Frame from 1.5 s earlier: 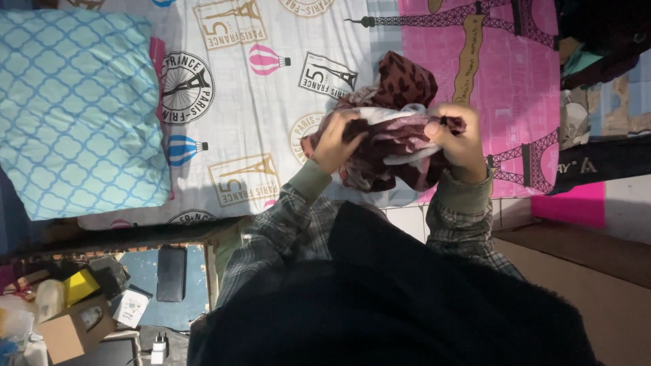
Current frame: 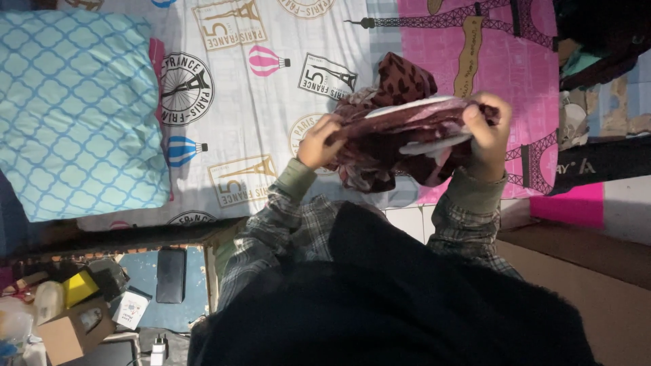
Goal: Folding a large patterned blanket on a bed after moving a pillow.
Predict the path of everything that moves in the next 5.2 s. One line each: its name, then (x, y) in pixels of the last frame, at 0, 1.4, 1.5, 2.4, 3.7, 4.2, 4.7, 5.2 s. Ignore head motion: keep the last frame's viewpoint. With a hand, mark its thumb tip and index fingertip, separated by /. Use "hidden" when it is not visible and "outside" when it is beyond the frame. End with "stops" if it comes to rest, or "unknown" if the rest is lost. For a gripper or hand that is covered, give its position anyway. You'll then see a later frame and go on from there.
maroon floral patterned blanket: (399, 130) (401, 128) (402, 127) (390, 128) (380, 125) (372, 123) stops
left hand: (349, 138)/(342, 130) (336, 118)/(343, 103) (330, 116)/(336, 102) (367, 140)/(370, 131) (354, 124)/(373, 130) (351, 140)/(368, 141) (362, 123)/(368, 99) (366, 123)/(369, 118)
right hand: (461, 109)/(464, 110) (482, 100)/(480, 110) (490, 93)/(491, 104) (385, 137)/(397, 121) (354, 151)/(368, 120) (373, 101)/(384, 84) (392, 97)/(401, 97) (374, 131)/(386, 115)

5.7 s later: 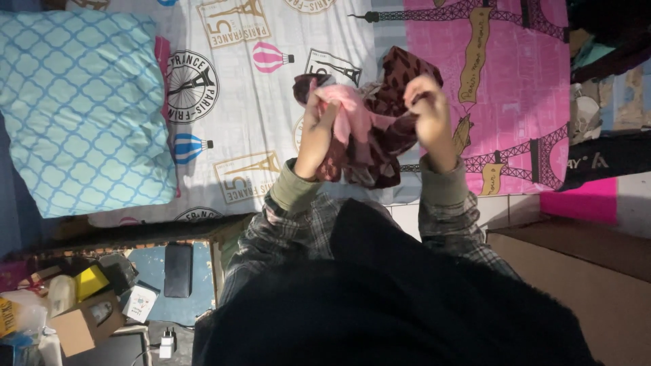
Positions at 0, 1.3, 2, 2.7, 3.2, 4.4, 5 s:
maroon floral patterned blanket: (368, 118) (373, 110) (370, 115) (376, 116) (391, 119) (406, 116) (408, 116)
left hand: (331, 102)/(334, 91) (356, 118)/(366, 105) (341, 108)/(342, 98) (368, 146)/(357, 134) (369, 133)/(381, 144) (341, 108)/(343, 101) (314, 114)/(321, 117)
right hand: (410, 106)/(405, 99) (352, 147)/(368, 126) (369, 130)/(390, 127) (415, 107)/(413, 105) (461, 115)/(455, 120) (549, 93)/(536, 78) (585, 78)/(551, 85)

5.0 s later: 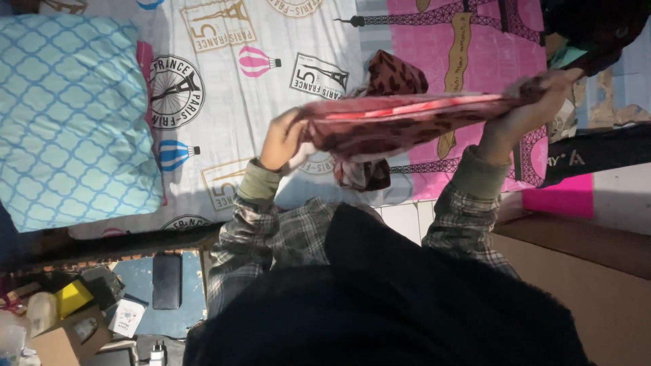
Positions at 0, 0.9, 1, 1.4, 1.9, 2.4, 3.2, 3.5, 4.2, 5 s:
maroon floral patterned blanket: (399, 120) (376, 127) (379, 125) (364, 113) (367, 124) (366, 41) (337, 112) (339, 60) (347, 62) (340, 104)
left hand: (305, 120)/(312, 122) (351, 157)/(346, 138) (345, 159)/(342, 140) (263, 88)/(277, 93) (323, 150)/(323, 114) (248, 32)/outside (273, 99)/(282, 95) (272, 71)/(265, 46) (270, 50)/(278, 19) (269, 162)/(273, 146)
right hand: (566, 82)/(534, 89) (383, 130)/(382, 122) (391, 126)/(394, 117) (409, 118)/(412, 110) (408, 117)/(400, 112) unknown

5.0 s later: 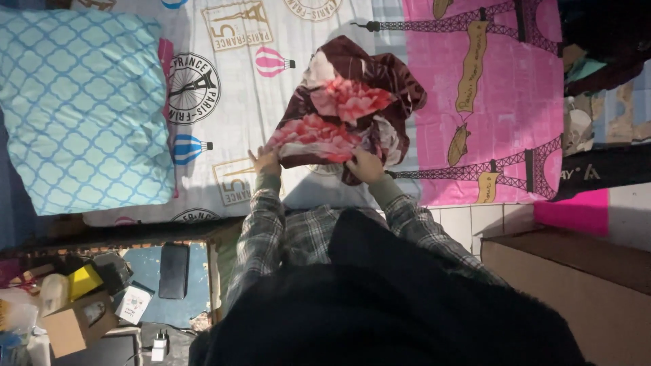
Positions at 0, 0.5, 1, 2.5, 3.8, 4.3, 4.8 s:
maroon floral patterned blanket: (351, 110) (354, 101) (356, 102) (351, 108) (352, 119) (364, 113) (342, 122)
left hand: (278, 163)/(283, 148) (346, 153)/(345, 118) (342, 140)/(345, 125) (326, 131)/(328, 123) (257, 114)/(241, 88) (332, 137)/(342, 128) (285, 126)/(290, 119)
right hand: (347, 160)/(352, 156) (349, 133)/(347, 121) (340, 139)/(341, 122) (332, 141)/(347, 99) (353, 125)/(364, 125) (333, 140)/(344, 130) (358, 116)/(361, 108)

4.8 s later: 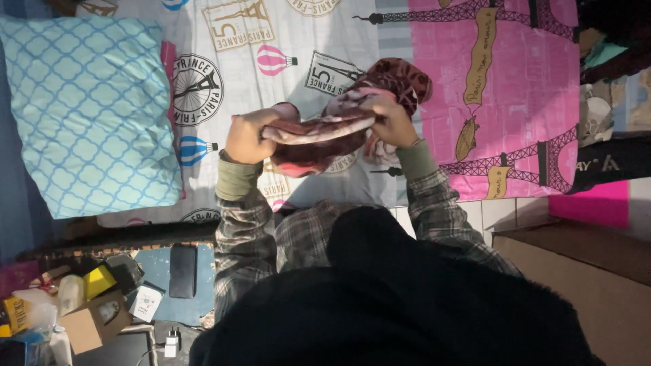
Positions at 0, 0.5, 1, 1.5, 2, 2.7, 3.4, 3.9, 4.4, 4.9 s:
maroon floral patterned blanket: (341, 124) (334, 121) (338, 124) (341, 122) (338, 122) (340, 125) (335, 126) (325, 130) (344, 124) (352, 122)
left hand: (283, 130)/(288, 123) (257, 98)/(267, 90) (260, 110)/(271, 115) (272, 118)/(274, 124) (278, 129)/(282, 136) (275, 129)/(281, 139) (265, 126)/(276, 132) (235, 116)/(249, 119) (274, 124)/(278, 114) (319, 125)/(334, 121)
right hand: (358, 117)/(360, 108) (354, 125)/(356, 114) (340, 145)/(351, 110) (344, 152)/(337, 152) (311, 154)/(312, 130) (312, 151)/(319, 133) (339, 134)/(326, 135) (342, 127)/(340, 120) (330, 125)/(328, 111) (323, 132)/(331, 114)

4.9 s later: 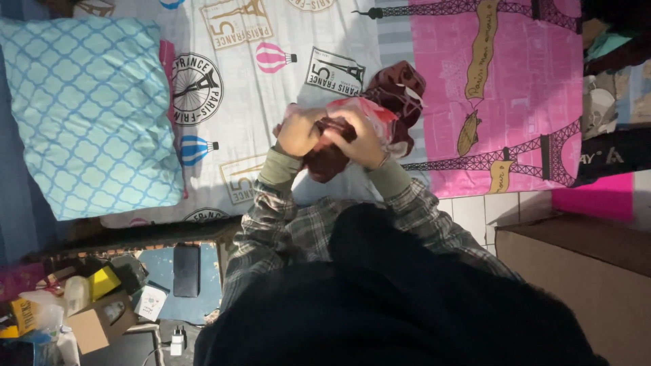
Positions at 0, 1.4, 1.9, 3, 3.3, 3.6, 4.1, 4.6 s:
maroon floral patterned blanket: (351, 120) (322, 118) (325, 81) (333, 113) (330, 111) (329, 115) (322, 119) (323, 115)
left hand: (318, 124)/(333, 119) (264, 91)/(271, 73) (240, 69)/(249, 49) (285, 107)/(289, 107) (287, 98)/(293, 99) (288, 105)/(292, 106) (276, 105)/(281, 107) (270, 94)/(277, 98)
right hand: (322, 130)/(330, 112) (395, 101)/(383, 78) (415, 49)/(403, 31) (381, 95)/(379, 93) (344, 130)/(334, 123) (324, 130)/(333, 118) (361, 104)/(360, 96) (325, 126)/(330, 122)

